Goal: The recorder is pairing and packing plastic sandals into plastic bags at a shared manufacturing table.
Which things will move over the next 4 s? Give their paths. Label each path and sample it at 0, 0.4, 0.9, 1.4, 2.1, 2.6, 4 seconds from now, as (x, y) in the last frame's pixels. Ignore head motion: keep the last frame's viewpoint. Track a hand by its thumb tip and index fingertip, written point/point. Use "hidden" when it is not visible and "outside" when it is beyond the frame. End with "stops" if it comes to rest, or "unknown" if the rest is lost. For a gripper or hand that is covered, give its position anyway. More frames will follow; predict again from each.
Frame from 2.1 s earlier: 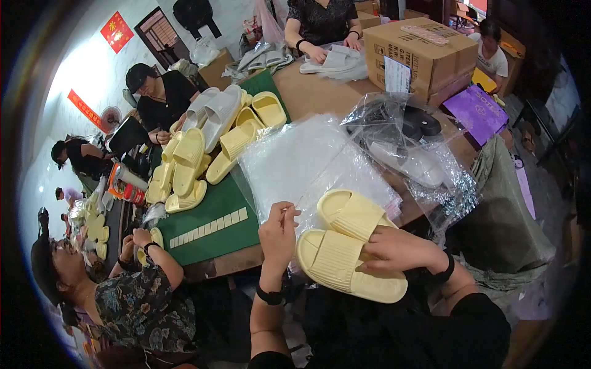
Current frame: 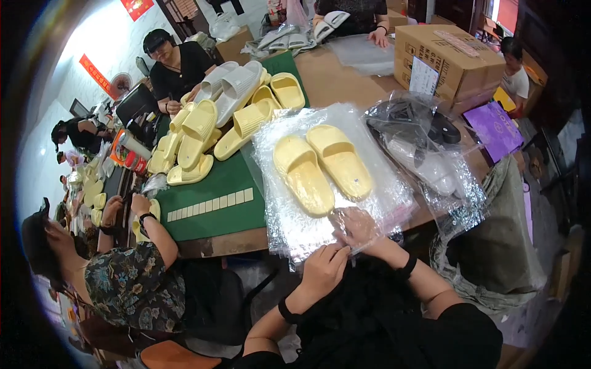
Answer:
pair of yellow sandals: (321, 169) (321, 169) (336, 185) (328, 100) (379, 93) stops
clear plastic bag: (328, 183) (326, 182) (332, 187) (337, 118) (393, 88) stops
left hand: (344, 256)/(347, 249) (341, 236)/(341, 233) (374, 259)/(373, 252) (338, 237)/(324, 214) (322, 220)/(313, 201) outside (288, 309)/(285, 310)
right hand: (337, 234)/(334, 223) (349, 259)/(347, 264) (386, 203)/(358, 204) (361, 128)/(350, 121) (392, 120)/(386, 117) (336, 227)/(331, 208) (325, 235)/(322, 214)

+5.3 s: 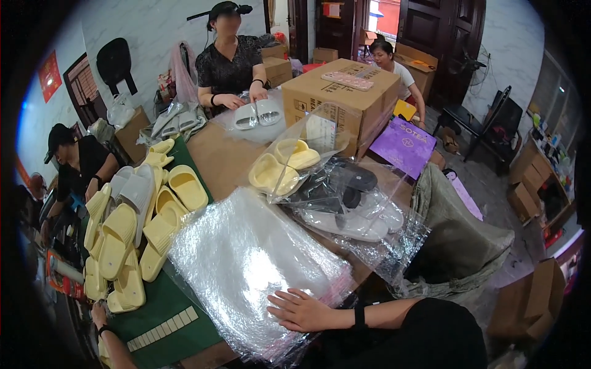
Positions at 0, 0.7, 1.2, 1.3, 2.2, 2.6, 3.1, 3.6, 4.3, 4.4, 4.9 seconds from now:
pair of yellow sandals: (115, 242) (115, 242) (115, 242) (115, 242) (115, 242) (119, 235) (117, 232) (150, 252) (247, 250) (247, 251) (254, 252)
left hand: outside outside (342, 340)/(321, 316) (340, 339)/(317, 317) (176, 288)/(162, 274) (118, 263)/(101, 259) (122, 252)/(121, 250) (195, 303)/(172, 290) (274, 287)/(260, 284) (267, 289)/(258, 282) (295, 308)/(272, 298)

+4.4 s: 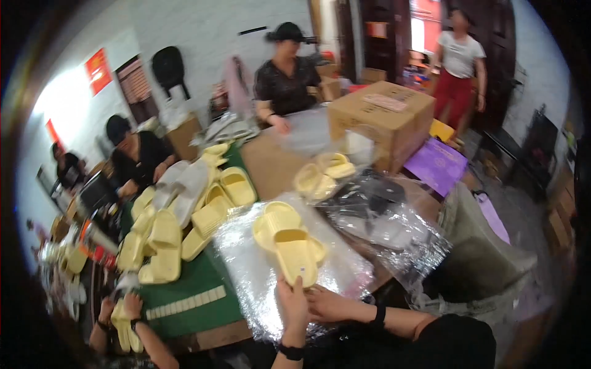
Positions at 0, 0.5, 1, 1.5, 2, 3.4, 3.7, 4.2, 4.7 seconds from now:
pair of yellow sandals: (289, 242) (296, 244) (295, 237) (292, 247) (288, 260) (291, 262) (299, 262) (304, 260) (300, 256)
left hand: (299, 278)/(293, 271) (320, 303)/(301, 290) (320, 299)/(302, 285) (324, 297)/(306, 284) (323, 299)/(305, 286) (281, 301)/(257, 290) (289, 301)/(272, 288) (297, 319)/(292, 305) (308, 319)/(297, 304)
right hand: (305, 315)/(299, 304) (308, 270)/(307, 251) (322, 250)/(316, 238) (340, 250)/(331, 239) (334, 260)/(322, 236) (334, 255)/(325, 239) (330, 255)/(323, 240) (294, 275)/(294, 265) (288, 263)/(298, 253)

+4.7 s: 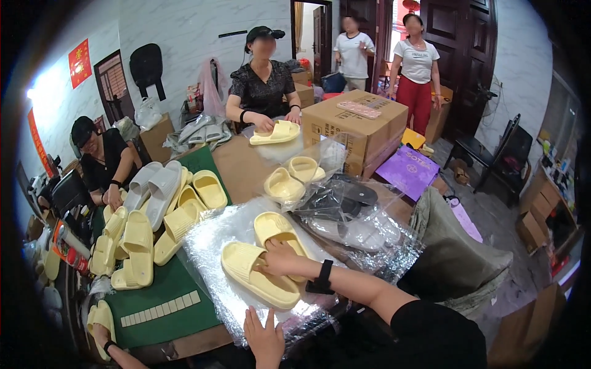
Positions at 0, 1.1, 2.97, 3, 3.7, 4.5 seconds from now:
pair of yellow sandals: (269, 261) (321, 335) (245, 273) (245, 272) (239, 253) (326, 149)
clear plastic bag: (262, 272) (264, 260) (258, 273) (259, 273) (256, 258) (344, 156)
left hand: (281, 325)/(269, 311) (278, 315)/(272, 299) (288, 313)/(287, 297) (287, 312)/(286, 297) (344, 343)/(347, 328) (313, 312)/(304, 295)
right hand: (256, 269)/(266, 259) (347, 334)/(312, 327) (303, 311)/(297, 308) (312, 319)/(310, 320) (288, 275)/(287, 253) (351, 170)/(344, 168)

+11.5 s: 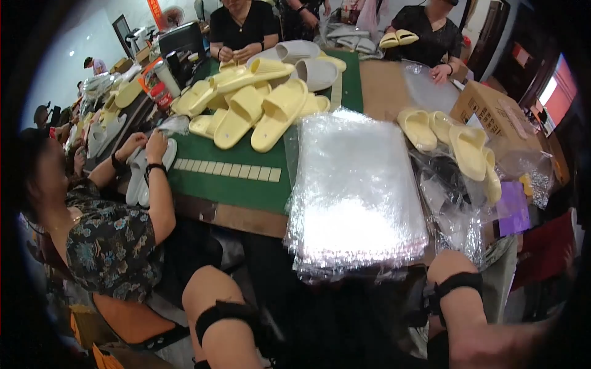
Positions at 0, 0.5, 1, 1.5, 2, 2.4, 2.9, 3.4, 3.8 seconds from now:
pair of grey sandals: (148, 173) (148, 173) (148, 173) (148, 173) (148, 173) (148, 173) (148, 173) (148, 173) (271, 129)

